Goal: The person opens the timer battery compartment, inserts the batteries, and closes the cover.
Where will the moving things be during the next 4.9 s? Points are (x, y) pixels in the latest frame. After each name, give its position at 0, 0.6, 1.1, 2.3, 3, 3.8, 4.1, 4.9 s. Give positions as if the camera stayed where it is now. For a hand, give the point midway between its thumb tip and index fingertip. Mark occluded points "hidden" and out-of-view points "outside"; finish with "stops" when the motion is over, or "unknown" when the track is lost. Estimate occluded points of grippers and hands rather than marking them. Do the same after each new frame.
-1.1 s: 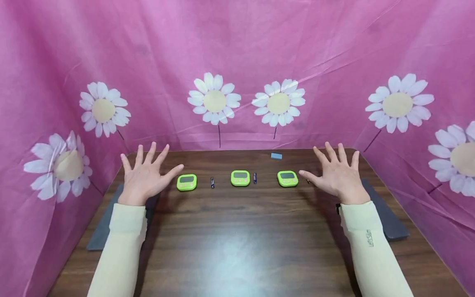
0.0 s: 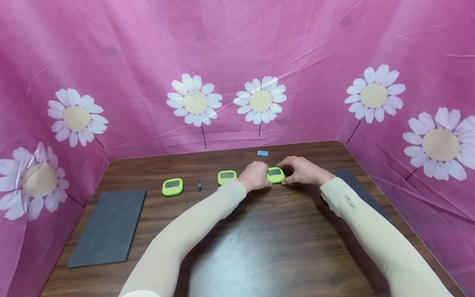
lime green digital timer: (275, 175) (261, 163) (230, 167) (226, 169) (226, 167) (226, 168) (226, 168) (222, 169)
left hand: (275, 180) (262, 164) (227, 170) (222, 170) (221, 168) (221, 166) (220, 164) (216, 161)
right hand: (285, 175) (272, 162) (244, 166) (238, 167) (239, 166) (238, 163) (238, 162) (234, 169)

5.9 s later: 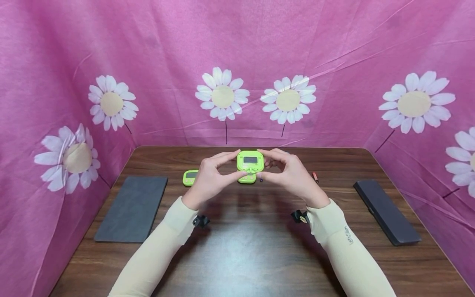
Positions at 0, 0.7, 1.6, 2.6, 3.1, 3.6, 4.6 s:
lime green battery cover: (250, 154) (256, 153) (254, 156) (255, 163) (258, 165) stops

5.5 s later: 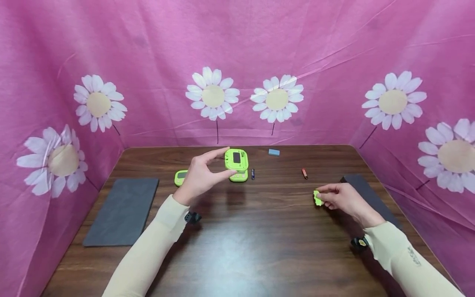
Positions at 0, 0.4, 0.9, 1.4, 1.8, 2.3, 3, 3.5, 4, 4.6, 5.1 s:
red AAA battery: (304, 172) (304, 172) (304, 172) (304, 172) (304, 172) (304, 172) (274, 155) (245, 160) (244, 159) (243, 156) (242, 154)
right hand: (323, 195) (320, 197) (321, 199) (320, 174) (313, 173) (310, 175) (279, 159) (252, 164) (248, 163) (247, 156) (246, 155)

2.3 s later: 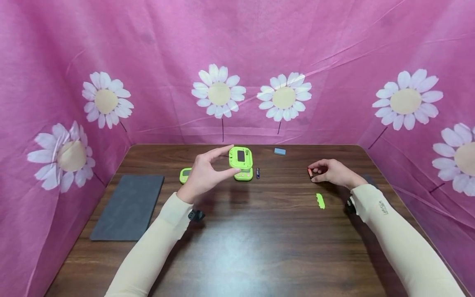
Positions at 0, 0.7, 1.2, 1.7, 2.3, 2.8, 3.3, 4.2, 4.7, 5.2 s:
red AAA battery: (310, 172) (280, 155) (251, 159) (249, 158) (248, 155) stops
right hand: (317, 176) (285, 159) (257, 163) (253, 162) (252, 155) (252, 155) (251, 152) (309, 177) (327, 201) (326, 204)

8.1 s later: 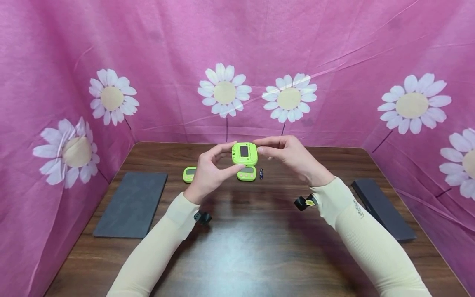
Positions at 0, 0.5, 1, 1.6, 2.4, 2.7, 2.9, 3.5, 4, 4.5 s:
right hand: (260, 147) (261, 150) (262, 150) (258, 159) (259, 158) (261, 156) (259, 156) (264, 151) (264, 154) (263, 161)

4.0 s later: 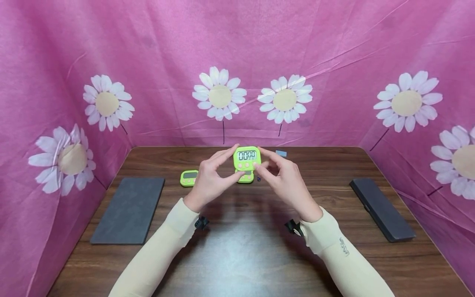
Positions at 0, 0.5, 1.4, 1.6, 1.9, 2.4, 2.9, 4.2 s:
lime green digital timer: (247, 158) (247, 162) (304, 173) (304, 173) (302, 175) (302, 175) hidden (296, 180)
lime green digital timer: (246, 177) (246, 177) (246, 177) (246, 177) (246, 177) (246, 177) (246, 177) (248, 152)
left hand: (246, 160) (246, 164) (305, 177) (305, 179) (301, 181) (299, 181) (250, 163) (246, 153)
right hand: (260, 158) (260, 164) (313, 176) (313, 177) (311, 177) (312, 176) (275, 169) (259, 155)

